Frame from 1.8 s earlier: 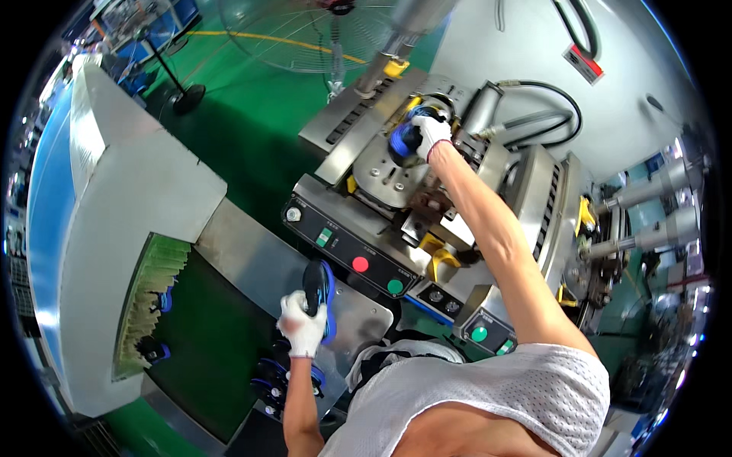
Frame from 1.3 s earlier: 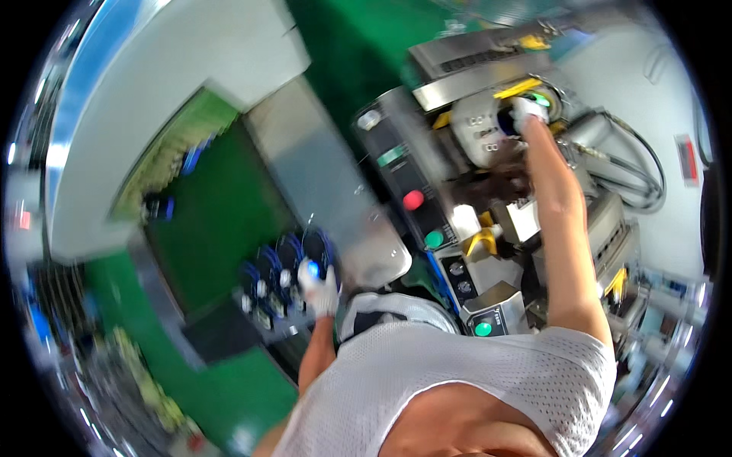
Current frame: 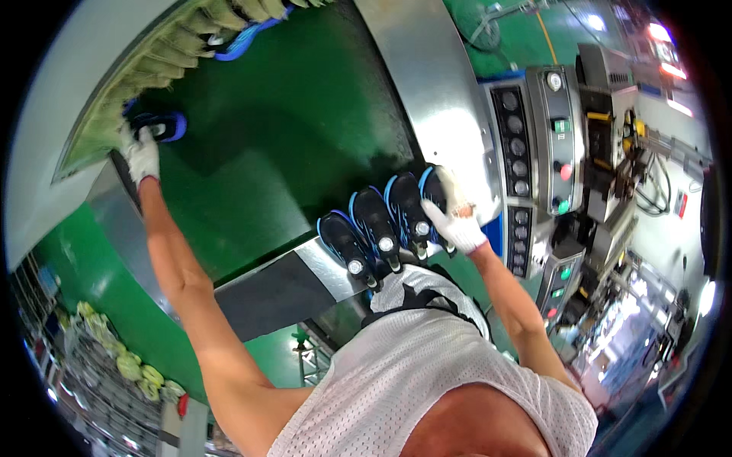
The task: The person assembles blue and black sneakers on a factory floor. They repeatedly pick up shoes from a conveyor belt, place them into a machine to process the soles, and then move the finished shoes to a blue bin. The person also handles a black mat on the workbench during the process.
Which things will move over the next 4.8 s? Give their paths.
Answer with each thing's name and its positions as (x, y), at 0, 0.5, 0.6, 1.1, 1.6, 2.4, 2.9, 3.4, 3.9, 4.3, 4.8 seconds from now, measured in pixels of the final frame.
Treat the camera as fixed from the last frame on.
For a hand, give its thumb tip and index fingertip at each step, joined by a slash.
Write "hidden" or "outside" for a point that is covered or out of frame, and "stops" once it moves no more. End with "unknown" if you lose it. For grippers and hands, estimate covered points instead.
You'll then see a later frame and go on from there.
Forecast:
black and blue sneaker: (436, 203) (435, 219) (435, 219) (435, 219) (435, 219) (435, 219) (435, 219) (435, 219) (435, 219) (440, 197) (435, 194)
black and blue sneaker: (158, 127) (208, 143) (223, 156) (500, 218) (584, 300) (560, 348) (601, 288) (586, 242) (605, 262) (613, 261) (613, 261)
black and blue sneaker: hidden hidden hidden hidden (618, 307) (586, 237) (595, 279) (467, 214) (463, 210) (463, 210) (457, 200)
left hand: (144, 125)/(127, 124) (187, 149)/(176, 146) (201, 160)/(190, 156) (467, 211)/(475, 193) (562, 322)/(571, 321) (585, 241)/(588, 227) (588, 279)/(595, 260) (460, 221)/(434, 211) (444, 250)/(423, 235) (440, 217)/(425, 200) (431, 218)/(409, 196)
right hand: (425, 205)/(442, 170) (372, 214)/(382, 182) (405, 210)/(424, 174) (468, 234)/(479, 210) (543, 297)/(553, 285) (547, 357)/(544, 337) (597, 289)/(595, 282) (589, 233)/(584, 238) (598, 258)/(605, 262) (521, 245)/(547, 229) (443, 219)/(461, 206)

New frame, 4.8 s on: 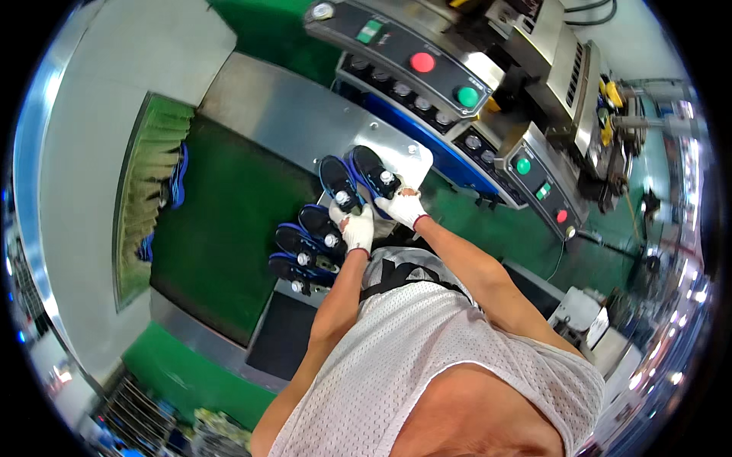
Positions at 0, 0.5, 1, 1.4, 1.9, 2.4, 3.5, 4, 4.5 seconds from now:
black and blue sneaker: (340, 186) (473, 220) (572, 351) (577, 353) (576, 362) stops
black and blue sneaker: (375, 175) (493, 247) (530, 391) (544, 394) (561, 397) (561, 397) (561, 397) (561, 397) hidden
black and blue sneaker: (176, 179) (176, 179) (176, 179) (176, 179) (176, 179) (176, 179) (276, 186) (494, 133) (574, 133)
left hand: (368, 205)/(338, 199) (455, 245)/(435, 223) (560, 350)/(571, 333) (568, 359)/(577, 345) (408, 187)/(399, 181) (272, 195)/(270, 192) (270, 199)/(249, 191) (442, 112)/(438, 64) outside
right hand: (376, 199)/(393, 176) (489, 254)/(488, 247) (527, 390)/(515, 394) (555, 396)/(551, 411) (535, 334)/(542, 319) (448, 352)/(437, 325) (391, 194)/(390, 182) (521, 157)/(485, 131) (574, 172)/(549, 138)

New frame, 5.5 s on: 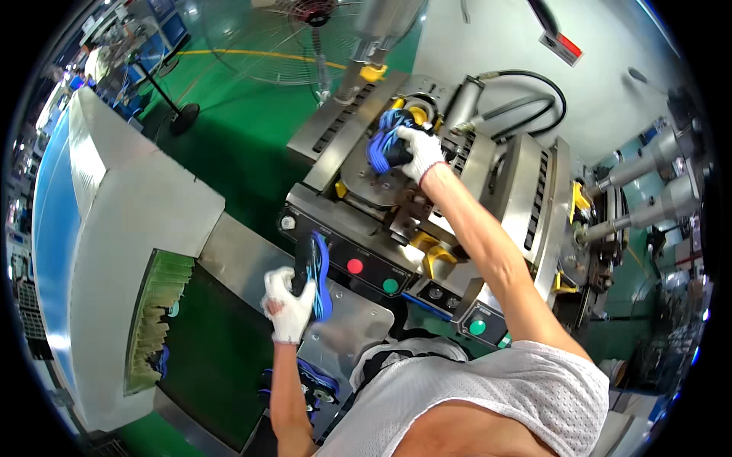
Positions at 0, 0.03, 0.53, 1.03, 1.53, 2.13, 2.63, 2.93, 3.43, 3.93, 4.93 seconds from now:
black and blue sneaker: (313, 276) (312, 288) (314, 354) (308, 360) (316, 356) stops
black and blue sneaker: hidden hidden hidden hidden hidden hidden hidden hidden (592, 297) (546, 231) (387, 349)
black and blue sneaker: (392, 141) (396, 139) (416, 140) (401, 136) (401, 138) hidden hidden hidden hidden hidden hidden
black and blue sneaker: (160, 361) (160, 361) (160, 361) (160, 361) (160, 361) (162, 354) (189, 359) (250, 356) (498, 374) (561, 377) (544, 228)
left hand: (314, 283)/(294, 274) (310, 295)/(292, 287) (322, 359)/(301, 361) (317, 361)/(299, 364) (262, 358)/(250, 357) (161, 356)/(149, 358) (185, 368)/(180, 367) (259, 360)/(252, 352) (511, 355)/(529, 327) (549, 233)/(534, 215) (373, 364)/(349, 349)
right hand: (404, 131)/(408, 128) (400, 127)/(406, 124) (412, 119)/(416, 119) (382, 136)/(387, 134) (402, 280)/(397, 247) (412, 353)/(418, 324) (387, 368)/(400, 343) (315, 381)/(315, 349) (489, 389)/(493, 359) (547, 399)/(540, 377) (534, 223)/(540, 227)

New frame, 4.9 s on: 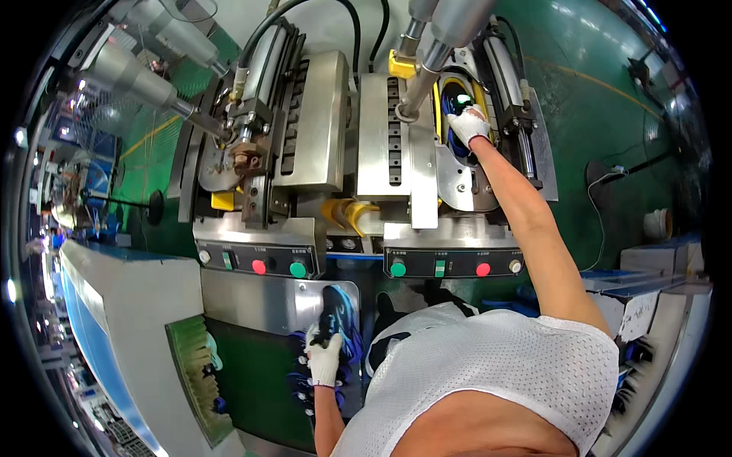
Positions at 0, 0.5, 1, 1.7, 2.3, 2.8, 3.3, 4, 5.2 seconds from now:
black and blue sneaker: (300, 343) (300, 343) (310, 343) (320, 329) (543, 378) (620, 355) (617, 364) stops
black and blue sneaker: (340, 322) (317, 330) (324, 324) (359, 334) (568, 412) (605, 418) (573, 452) stops
black and blue sneaker: (457, 117) (446, 141) (446, 141) hidden hidden hidden hidden hidden hidden
mint green and black sneaker: (213, 352) (213, 352) (213, 352) (213, 352) (213, 352) (213, 352) (213, 352) (213, 345) (288, 329)
left hand: (339, 339)/(318, 333) (333, 332)/(314, 339) (334, 338)/(315, 345) (338, 339)/(316, 333) (521, 382)/(530, 350) (613, 363)/(622, 340) (395, 321)/(388, 313) (216, 354)/(204, 353) (255, 321)/(238, 304)
right hand: (447, 117)/(463, 116) (414, 184)/(433, 143) (353, 329)/(338, 299) (370, 338)/(389, 335) (538, 404)/(546, 392) (592, 401)/(594, 413) (498, 321)/(501, 305) (430, 313)/(436, 298) (300, 326)/(288, 312)

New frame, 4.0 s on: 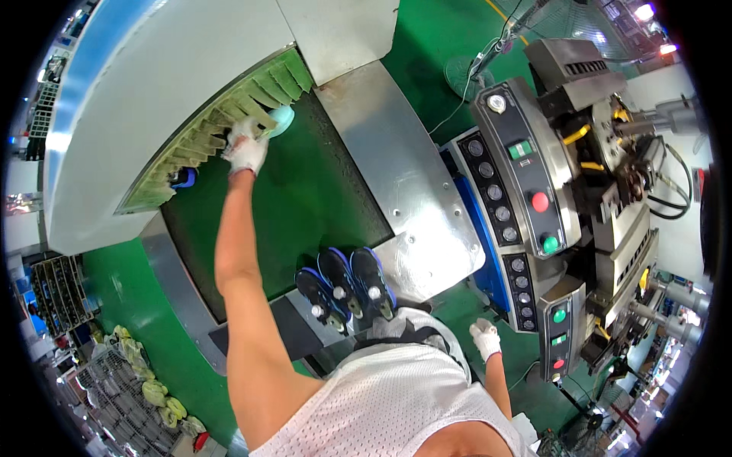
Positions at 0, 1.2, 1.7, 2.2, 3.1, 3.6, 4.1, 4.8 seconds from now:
black and blue sneaker: hidden (611, 140) (611, 140) (576, 124) (429, 230) (390, 245) (383, 254) (398, 264)
mint green and black sneaker: (270, 123) (506, 273) (608, 296) (595, 291) (582, 134) (574, 113) (595, 134) hidden
left hand: (264, 136)/(251, 119) (504, 234)/(514, 204) (585, 148)/(590, 135) (577, 128)/(576, 109) (418, 244)/(405, 232) (401, 251)/(386, 241) (408, 265)/(392, 253) (349, 265)/(340, 257)
right hand: (472, 327)/(479, 321) (525, 286)/(508, 254) (607, 327)/(601, 283) (598, 317)/(589, 284) (577, 126)/(577, 128) (567, 95)/(562, 98) (502, 232)/(520, 197) (401, 277)/(419, 251)

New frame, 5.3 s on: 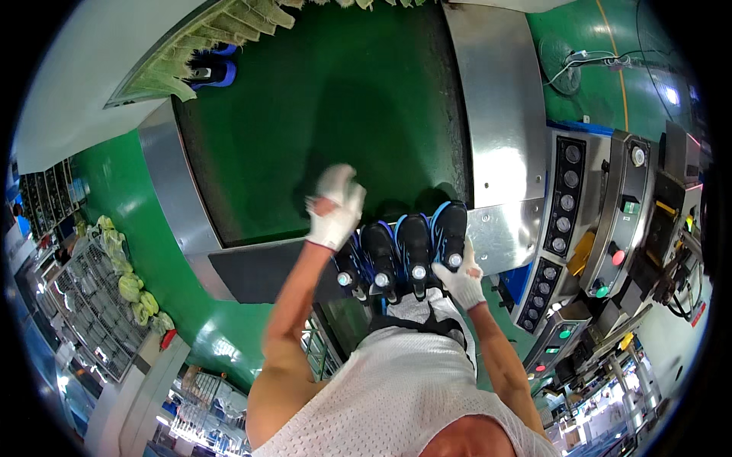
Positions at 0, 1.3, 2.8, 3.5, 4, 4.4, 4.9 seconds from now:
black and blue sneaker: hidden hidden (609, 333) (485, 253) (478, 242) (478, 242) (486, 229)
black and blue sneaker: (210, 72) (392, 141) (552, 390) (605, 317) (609, 343) (609, 343) hidden
left hand: (358, 188)/(349, 172) (373, 130)/(365, 116) (615, 333)/(620, 324) (486, 251)/(483, 226) (450, 262)/(438, 240) (462, 258)/(438, 231) (454, 249)/(437, 226)
right hand: (434, 269)/(468, 240) (499, 298)/(509, 271) (539, 394)/(539, 386) (606, 308)/(602, 311) (596, 324)/(608, 330) (545, 302)/(570, 296) (465, 246)/(488, 230)

